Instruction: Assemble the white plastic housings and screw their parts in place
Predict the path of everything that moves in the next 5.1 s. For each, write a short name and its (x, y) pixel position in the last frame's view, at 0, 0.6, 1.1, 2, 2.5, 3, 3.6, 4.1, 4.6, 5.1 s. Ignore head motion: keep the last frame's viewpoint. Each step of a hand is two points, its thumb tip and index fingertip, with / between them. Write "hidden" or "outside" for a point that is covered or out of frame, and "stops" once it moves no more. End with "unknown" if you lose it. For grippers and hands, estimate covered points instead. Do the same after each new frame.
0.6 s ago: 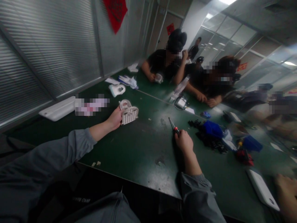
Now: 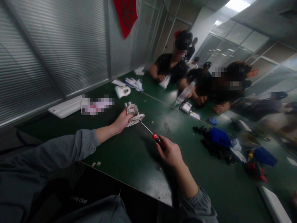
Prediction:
white bunny-eared plastic holder with perforated base: (134, 115) (136, 116) (138, 118) (138, 119) (139, 120) (138, 117) stops
red and black screwdriver: (155, 138) (150, 137) (150, 138) (150, 139) (149, 141) (153, 139) (152, 140) (151, 139) (152, 140) (154, 142)
left hand: (135, 115)/(136, 108) (136, 116)/(137, 110) (137, 119)/(140, 112) (136, 120)/(141, 112) (137, 121)/(142, 113) (137, 119)/(141, 111) stops
right hand: (158, 144)/(158, 137) (151, 144)/(153, 136) (151, 146)/(152, 137) (151, 146)/(152, 139) (150, 149)/(152, 141) (153, 145)/(159, 136) (152, 147)/(159, 134) (155, 146)/(159, 134) (152, 148)/(160, 134) (153, 150)/(159, 135)

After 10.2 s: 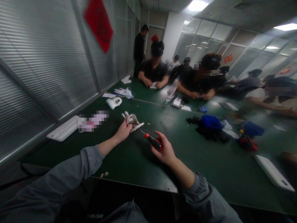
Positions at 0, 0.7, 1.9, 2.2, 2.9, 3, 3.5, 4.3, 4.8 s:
right hand: (153, 146)/(155, 132) (153, 146)/(156, 132) (154, 146)/(157, 131) (156, 144)/(157, 131) (154, 145)/(157, 131) (155, 144)/(157, 131) (155, 145)/(158, 132) (152, 147)/(152, 137) (153, 147)/(152, 138)

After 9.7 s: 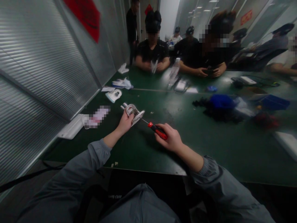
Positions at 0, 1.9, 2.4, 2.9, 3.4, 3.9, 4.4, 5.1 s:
white bunny-eared plastic holder with perforated base: (134, 113) (182, 96) (184, 97) stops
red and black screwdriver: (155, 128) (160, 134) (160, 133) (159, 131) (159, 130) (156, 131) (155, 129) (164, 121)
small round gray part: (117, 94) (117, 94) (117, 94) (117, 94) (117, 94) (117, 94) (125, 99) (140, 107)
left hand: (133, 113)/(133, 107) (189, 81)/(187, 80) unknown
right hand: (156, 135)/(156, 126) (154, 139)/(156, 132) (237, 126)/(236, 132) (162, 136)/(166, 135) (158, 137)/(157, 128) (160, 135)/(161, 132) (160, 134)/(160, 130) (168, 125)/(168, 122)

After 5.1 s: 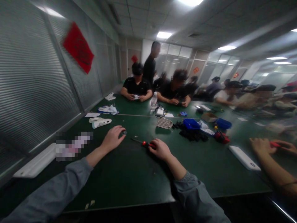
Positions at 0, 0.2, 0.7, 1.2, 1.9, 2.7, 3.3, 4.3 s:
red and black screwdriver: (147, 144) (153, 140) (158, 138) (158, 138) (158, 138) (158, 138) (158, 137) (169, 134)
small round gray part: (124, 132) (133, 152) (134, 150) (134, 151) (135, 152) (146, 144) (150, 141) (149, 143)
left hand: (124, 134)/(125, 130) (134, 155)/(136, 150) (133, 154)/(136, 148) (132, 152)/(134, 148) (124, 143)/(127, 142) stops
right hand: (150, 148)/(150, 145) (157, 142)/(158, 141) (144, 149)/(142, 143) (139, 160)/(135, 150) (140, 158)/(136, 147) (146, 148)/(146, 140) (159, 140)/(160, 135) (149, 149)/(148, 141)

